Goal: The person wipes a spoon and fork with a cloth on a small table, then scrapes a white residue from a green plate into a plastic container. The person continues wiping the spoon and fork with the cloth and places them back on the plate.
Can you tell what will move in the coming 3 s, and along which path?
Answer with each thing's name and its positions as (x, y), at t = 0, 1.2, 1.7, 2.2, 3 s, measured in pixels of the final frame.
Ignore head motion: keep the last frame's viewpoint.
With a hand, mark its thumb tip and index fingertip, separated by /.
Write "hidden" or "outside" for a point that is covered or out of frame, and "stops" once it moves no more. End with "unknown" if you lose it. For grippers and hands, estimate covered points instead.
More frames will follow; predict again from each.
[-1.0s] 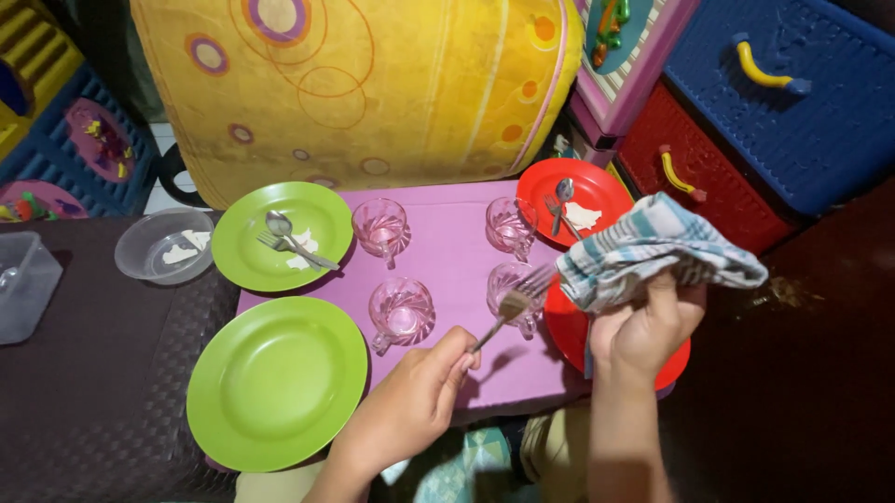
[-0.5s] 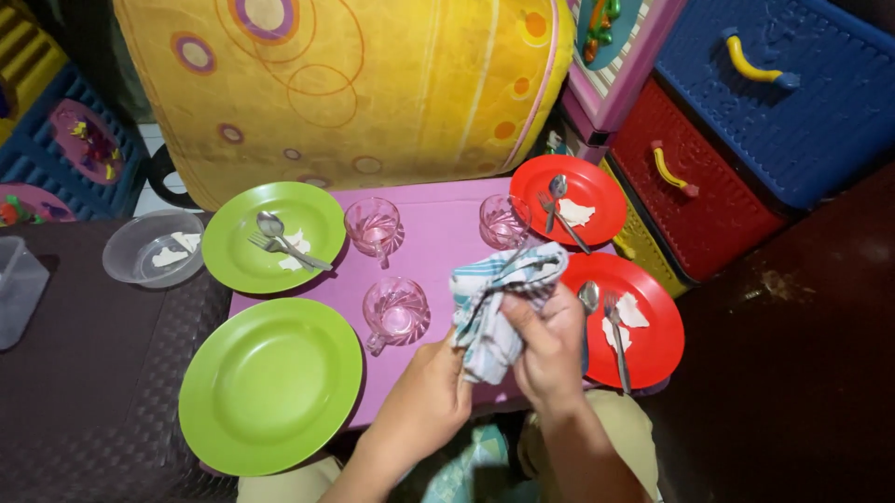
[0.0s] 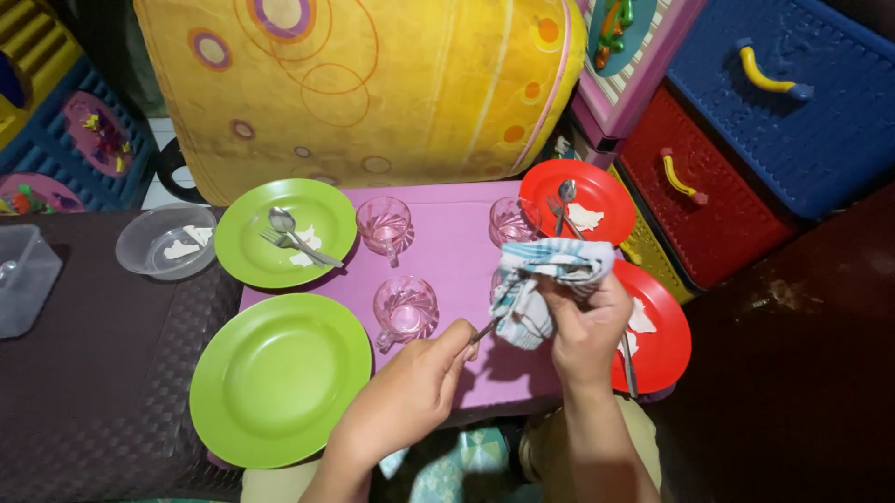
metal fork: (492, 324) hidden (494, 327) (480, 310) (457, 282)
white and teal checked cloth: (545, 284) (526, 298) (553, 287) (527, 287) (535, 288)
left hand: (465, 357)/(459, 362) (463, 358)/(503, 336) (473, 346)/(478, 353) (470, 347)/(483, 352) (450, 318)/(467, 323)
right hand: (540, 276)/(552, 261) (522, 309)/(537, 281) (544, 299)/(548, 281) (517, 300)/(520, 278) (538, 289)/(541, 266)

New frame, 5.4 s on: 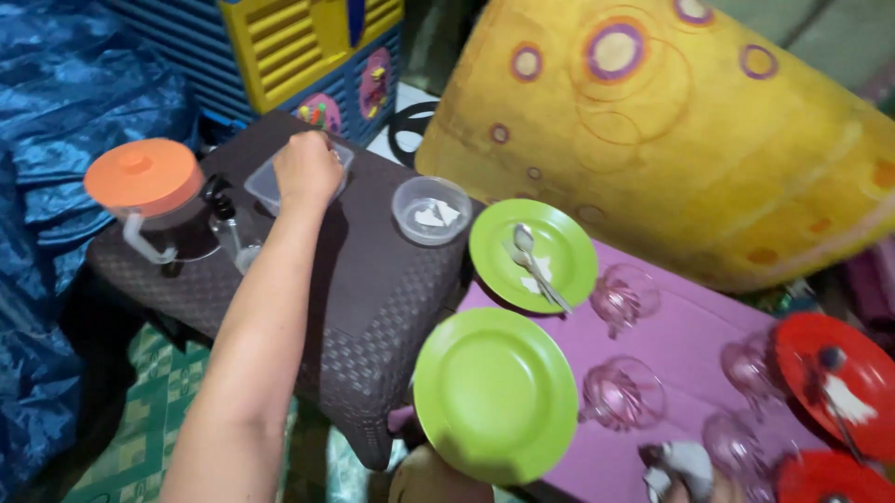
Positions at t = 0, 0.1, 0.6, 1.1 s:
left hand: (329, 153)/(329, 155) (369, 164)/(371, 165) (614, 416)/(623, 414) (546, 424)/(550, 404)
right hand: (664, 472)/(675, 444) (676, 489)/(689, 462) (674, 491)/(691, 473) (684, 492)/(696, 476)

